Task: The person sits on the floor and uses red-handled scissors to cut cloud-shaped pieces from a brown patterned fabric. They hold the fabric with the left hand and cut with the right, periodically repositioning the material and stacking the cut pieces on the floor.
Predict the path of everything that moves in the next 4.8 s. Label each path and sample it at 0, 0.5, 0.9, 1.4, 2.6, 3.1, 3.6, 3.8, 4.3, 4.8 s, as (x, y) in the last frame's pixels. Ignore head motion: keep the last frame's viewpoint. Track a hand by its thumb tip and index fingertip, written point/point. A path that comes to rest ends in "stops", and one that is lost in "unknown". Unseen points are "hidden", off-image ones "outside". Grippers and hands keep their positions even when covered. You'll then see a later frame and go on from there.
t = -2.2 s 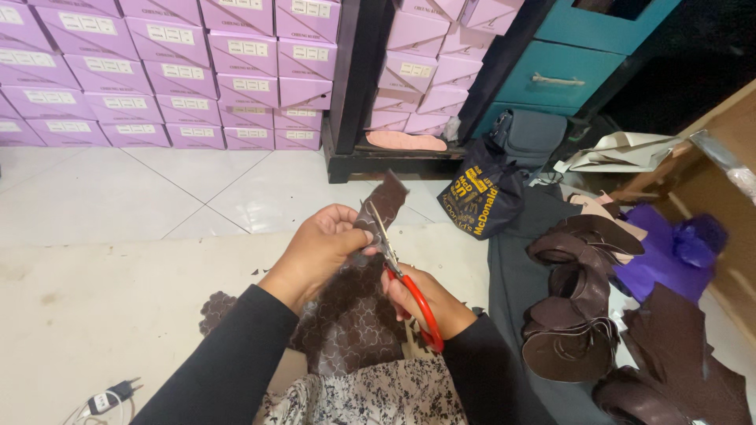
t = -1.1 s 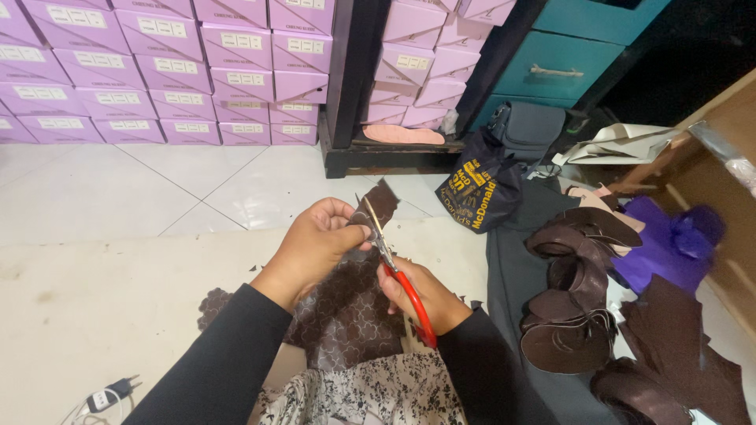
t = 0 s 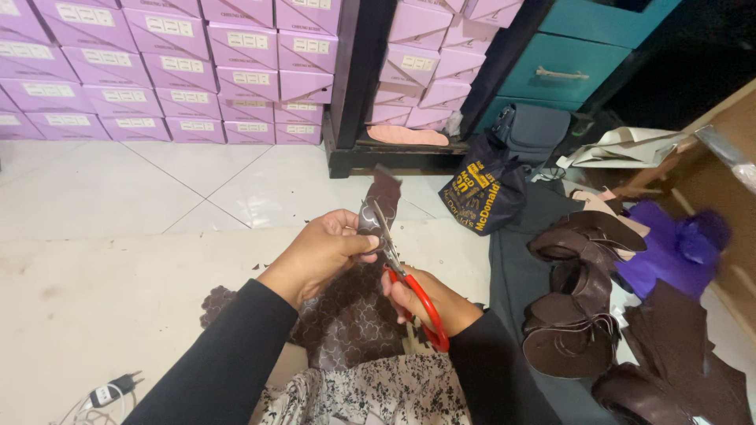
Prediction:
brown fabric strip with flower outlines: (378, 207) (378, 188) (383, 191) (380, 191) (382, 188) (380, 187) (377, 182) (376, 182) (376, 176) (381, 187)
left hand: (375, 239)/(371, 230) (377, 232)/(377, 224) (380, 231)/(381, 226) (378, 230)/(379, 233) (380, 232)/(377, 228) (376, 227)/(378, 225) (373, 225)/(377, 225) (372, 224)/(376, 225) (374, 223)/(376, 220) (382, 228)/(385, 232)
right hand: (393, 285)/(388, 297) (398, 272)/(391, 285) (394, 268)/(395, 283) (399, 274)/(391, 289) (394, 278)/(390, 285) (391, 273)/(386, 282) (396, 277)/(387, 289) (393, 274)/(392, 288) (391, 274)/(391, 285) (398, 271)/(389, 286)

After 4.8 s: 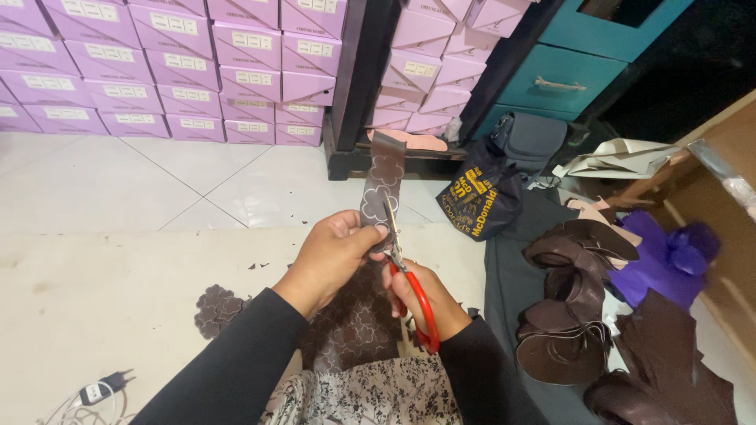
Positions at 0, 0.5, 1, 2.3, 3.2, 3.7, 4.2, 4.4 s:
red-handled scissors: (399, 266) (401, 266) (397, 271) (386, 262) (383, 262) (380, 263) stops
brown fabric strip with flower outlines: (382, 189) (385, 196) (381, 197) (389, 206) (380, 206) (383, 215) stops
left hand: (382, 230)/(385, 234) (381, 229)/(386, 232) (370, 231)/(373, 235) (367, 220)/(373, 222) (359, 218)/(365, 217) (362, 223)/(365, 226) (358, 222)/(362, 226) (355, 218)/(357, 222)
right hand: (397, 273)/(387, 289) (398, 278)/(397, 294) (388, 279)/(388, 292) (379, 267)/(371, 284) (375, 267)/(376, 291) stops

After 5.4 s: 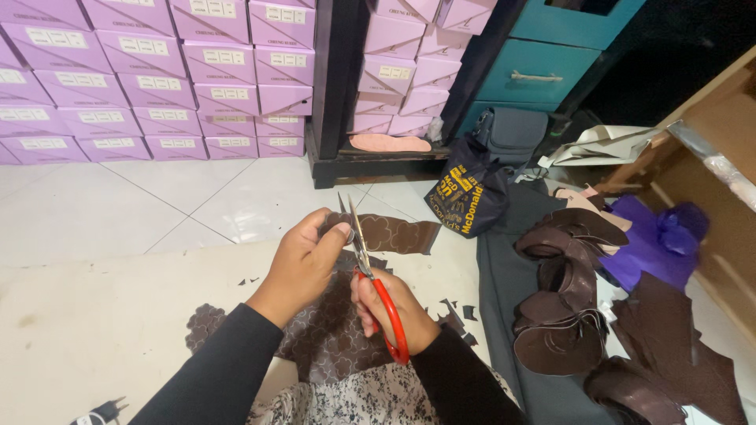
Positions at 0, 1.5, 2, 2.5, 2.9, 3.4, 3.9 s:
brown fabric strip with flower outlines: (380, 233) (383, 238) (382, 239) (375, 227) (373, 222) (375, 248) (374, 254)
left hand: (344, 227)/(352, 235) (347, 229)/(352, 238) (343, 231)/(348, 243) (339, 225)/(343, 236) (352, 238)/(350, 233) (344, 242)/(348, 247) (340, 244)/(338, 258)
right hand: (362, 276)/(357, 301) (367, 280)/(357, 302) (365, 281)/(358, 303) (361, 282)/(357, 304) (363, 278)/(358, 299) (365, 284)/(361, 305) (357, 291)/(361, 306)

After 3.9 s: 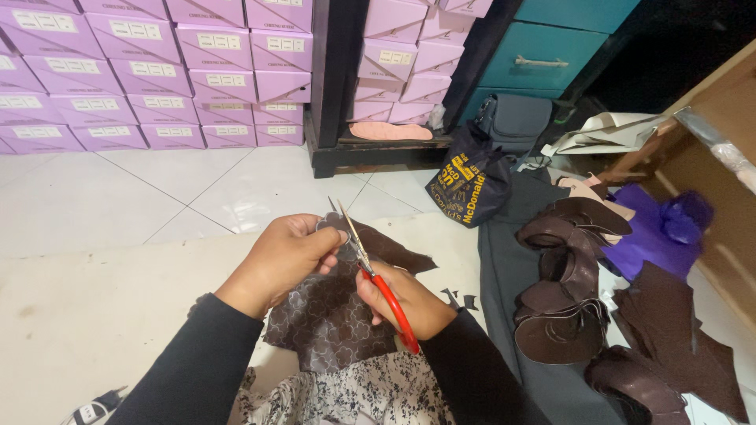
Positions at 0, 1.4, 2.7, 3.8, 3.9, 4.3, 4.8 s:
brown fabric strip with flower outlines: (376, 243) (376, 243) (382, 220) (373, 217) (373, 217) (362, 218) (344, 219)
left hand: (341, 234)/(340, 248) (343, 228)/(347, 237) (352, 227)/(353, 228) (350, 229)/(353, 227) (349, 228)/(352, 227) (343, 226)/(343, 225) (332, 221)/(334, 224)
right hand: (359, 281)/(363, 296) (366, 278)/(368, 297) (374, 266)/(372, 290) (373, 269)/(371, 289) (373, 268)/(371, 289) (370, 270)/(373, 294) (360, 272)/(364, 297)

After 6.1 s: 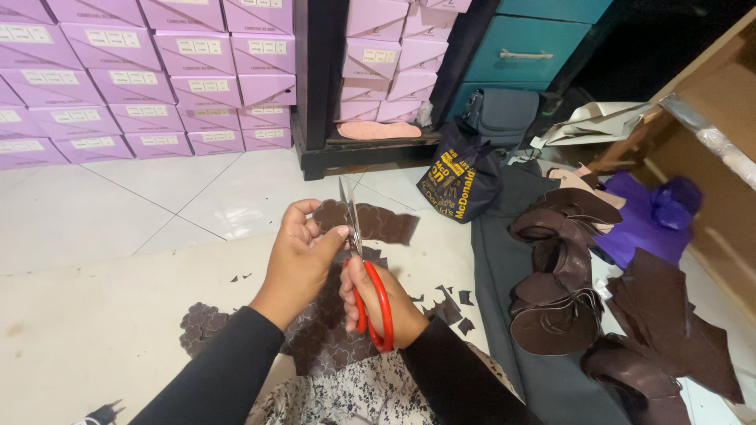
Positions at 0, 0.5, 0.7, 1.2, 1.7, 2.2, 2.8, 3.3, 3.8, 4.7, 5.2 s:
red-handled scissors: (359, 257) (362, 259) (360, 260) (364, 258) (368, 250) (365, 253) (414, 224) (425, 222) (415, 221) (368, 244) (367, 245)
brown fabric strip with flower outlines: (369, 221) (374, 221) (374, 223) (376, 223) (383, 225) (380, 226) (370, 264) (390, 272) (353, 266) (326, 236) (327, 237)
brown cloud-shaped fabric cutout: hidden hidden hidden (331, 206) (335, 205) (328, 204) (342, 225) hidden hidden hidden hidden
left hand: (340, 231)/(327, 208) (335, 241)/(350, 242) (334, 238)/(350, 231) (342, 225)/(341, 205) (345, 225)/(345, 211) (339, 222)/(339, 209) (349, 237)/(355, 224) (222, 282)/(202, 289) (360, 261)/(359, 248) (332, 209)/(338, 212) (334, 202)/(335, 211)
right hand: (357, 258)/(348, 293) (358, 255)/(344, 291) (354, 256)/(342, 291) (360, 257)/(346, 287) (371, 249)/(358, 284) (368, 250)/(362, 289) (381, 251)/(397, 244) (396, 248)/(410, 242) (373, 247)/(391, 242) (350, 258)/(357, 269) (359, 253)/(353, 271)

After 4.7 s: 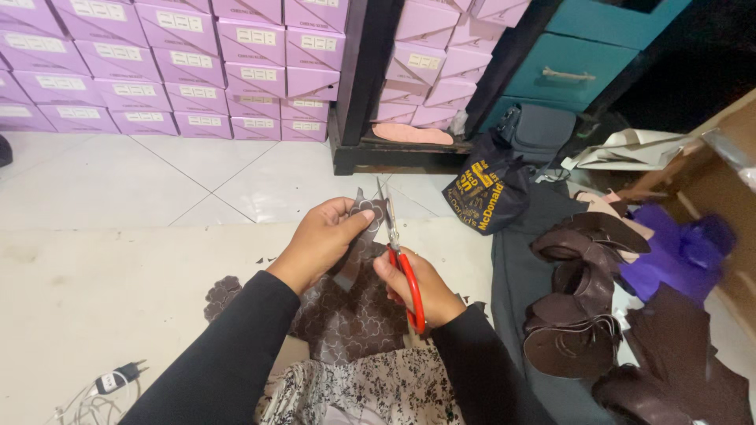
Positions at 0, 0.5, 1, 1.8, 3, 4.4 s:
brown fabric strip with flower outlines: (359, 238) (361, 239) (361, 235) (351, 235) (350, 199) (340, 203)
right hand: (379, 261)/(384, 273) (388, 257)/(379, 274) (388, 253)/(387, 281) (389, 256)/(397, 284) (392, 248)/(387, 277) (385, 252)/(385, 283)

